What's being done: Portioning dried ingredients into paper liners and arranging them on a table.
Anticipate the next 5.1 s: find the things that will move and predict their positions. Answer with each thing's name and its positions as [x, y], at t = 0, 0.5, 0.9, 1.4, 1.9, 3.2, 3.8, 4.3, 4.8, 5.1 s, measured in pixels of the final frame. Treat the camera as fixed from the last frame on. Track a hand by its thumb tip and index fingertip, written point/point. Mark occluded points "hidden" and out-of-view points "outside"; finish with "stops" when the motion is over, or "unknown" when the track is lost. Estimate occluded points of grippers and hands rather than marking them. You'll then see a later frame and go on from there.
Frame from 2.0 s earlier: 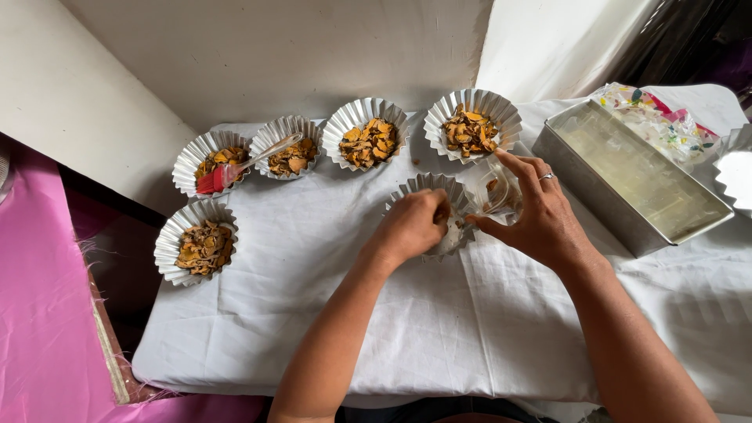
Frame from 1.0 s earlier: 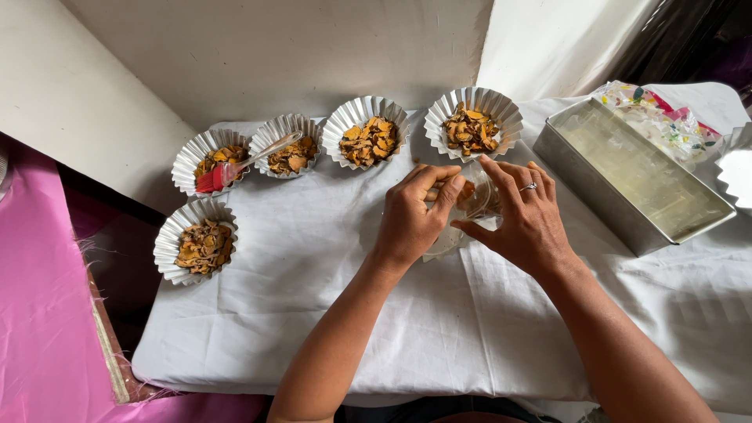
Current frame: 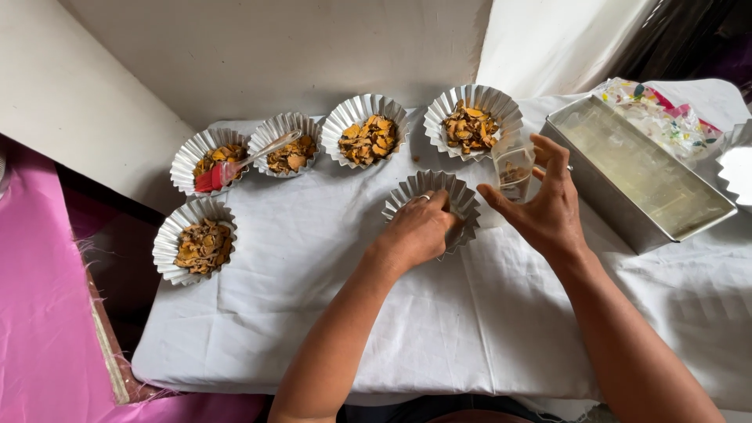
small clear plastic bag: [513, 174] [507, 175] [505, 176] [496, 184] [478, 195] [491, 188] [490, 188] [478, 198] [517, 174] [529, 168]
pinch of dried orange pieces: [512, 176] [506, 181] [504, 182] [495, 186] [475, 195] [486, 187] [485, 187] [471, 198] [519, 170] [530, 162]
left hand: [434, 224]/[446, 229] [428, 230]/[437, 225] [431, 228]/[436, 225] [439, 193]/[443, 194] [449, 181]/[455, 172] [420, 223]/[423, 227] [421, 222]/[423, 222] [462, 182]/[461, 181] [442, 172]/[438, 151] [446, 178]/[445, 168]
right hand: [479, 192]/[537, 136] [474, 199]/[528, 136] [473, 200]/[523, 137] [472, 211]/[510, 142] [458, 225]/[489, 155] [466, 215]/[501, 148] [465, 216]/[501, 148] [455, 229]/[482, 159] [485, 189]/[536, 134] [491, 181]/[548, 133]

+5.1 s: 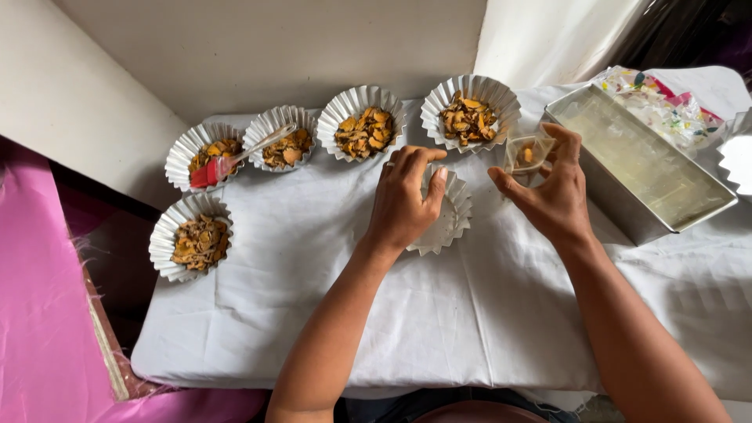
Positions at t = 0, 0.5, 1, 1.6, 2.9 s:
small clear plastic bag: [528, 160] [502, 179] [497, 214] stops
pinch of dried orange pieces: [529, 154] [499, 178] [498, 224] stops
left hand: [443, 172]/[442, 161] [497, 222]/[490, 163] [487, 212]/[492, 200] [483, 210]/[483, 194] [483, 201]/[446, 219]
right hand: [489, 174]/[547, 125] [475, 202]/[528, 131] [505, 183]/[496, 171] [511, 168]/[498, 185] [503, 178]/[504, 198]

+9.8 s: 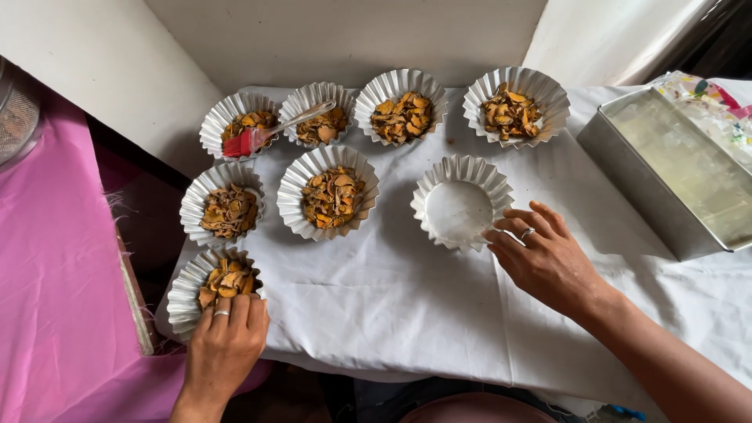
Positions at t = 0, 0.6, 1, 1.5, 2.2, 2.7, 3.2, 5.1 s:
empty fluted metal tin: [462, 203] [550, 188] [577, 190] stops
large fluted tin of dried slices: [328, 193] [328, 193] [328, 193] [326, 189] [399, 207] [370, 211] [372, 212] [466, 185]
left hand: [261, 295]/[249, 315] [276, 304]/[244, 291] [341, 293]/[321, 277] [360, 235]/[346, 222] [415, 240]/[422, 250] [404, 238]/[403, 241] [396, 237]/[405, 247] [434, 202]/[433, 187]
right hand: [492, 245]/[486, 234] [567, 234]/[568, 231] [593, 234]/[596, 237] [585, 245]/[584, 218] [561, 211]/[562, 186] [451, 145]/[451, 137] [500, 110]/[530, 93] [734, 157]/[751, 138]

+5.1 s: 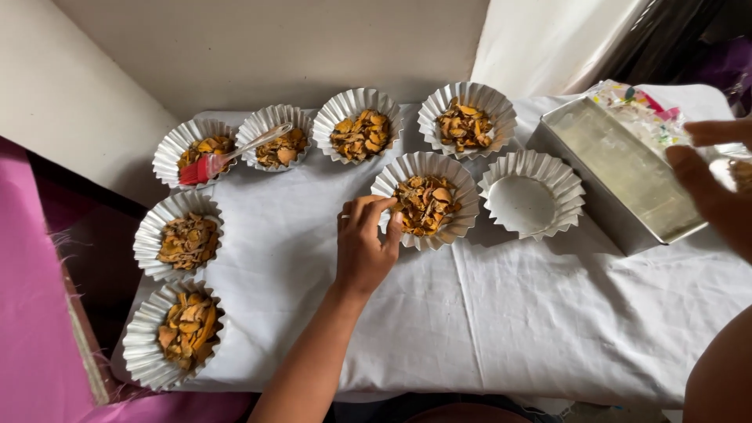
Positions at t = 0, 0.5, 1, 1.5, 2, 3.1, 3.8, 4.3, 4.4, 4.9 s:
small fluted tin of dried slices: [174, 334] [174, 334] [174, 334] [174, 334] [178, 326] [309, 210] stops
red silicone brush with clear handle: [231, 155] [231, 155] [220, 163] [162, 222] [164, 402] [273, 288] [345, 199] [295, 192] [299, 193] [324, 198]
left hand: [396, 218]/[395, 203] [363, 184]/[356, 171] [262, 139]/[259, 129] [249, 139]/[232, 142] [213, 360]/[209, 350] [349, 246]/[334, 228] [402, 190]/[408, 174] [342, 162]/[342, 146] [347, 165]/[348, 149] [368, 176]/[367, 162]
right hand: [661, 159]/[674, 141] [540, 196]/[546, 190] [527, 202]/[529, 200] [524, 205]/[528, 201] [507, 216]/[510, 209] [490, 238]/[490, 223] [421, 223]/[424, 176] [437, 209]/[434, 198] [437, 209]/[431, 200] [436, 205]/[427, 192]

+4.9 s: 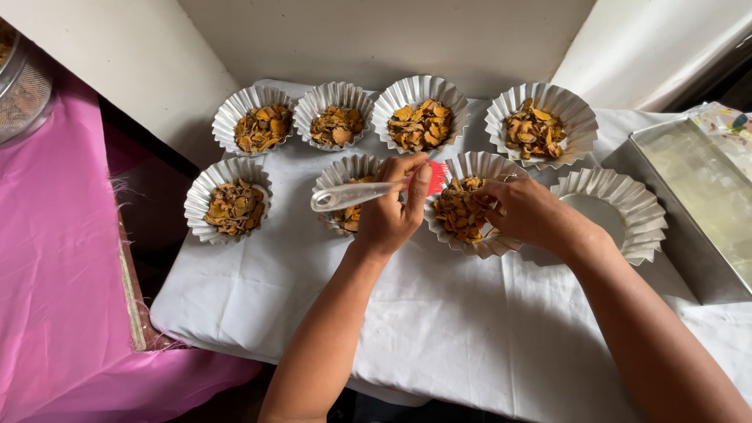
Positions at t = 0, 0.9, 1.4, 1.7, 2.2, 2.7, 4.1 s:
red silicone brush with clear handle: [382, 189] [402, 186] [375, 188] [406, 200] [397, 197] [399, 197] [435, 216]
round dried orange slice: hidden hidden [490, 192] [485, 196] [582, 189] [624, 217] [624, 217]
left hand: [428, 172]/[429, 156] [447, 169]/[450, 160] [424, 176]/[429, 166] [449, 173]/[445, 164] [444, 179]/[438, 163] [446, 174]/[440, 163] [471, 198]/[470, 187]
right hand: [487, 211]/[480, 196] [492, 209]/[482, 177] [482, 215]/[489, 174] [477, 217]/[486, 182] [568, 212]/[568, 184] [468, 208]/[479, 203] [529, 193]/[525, 199]

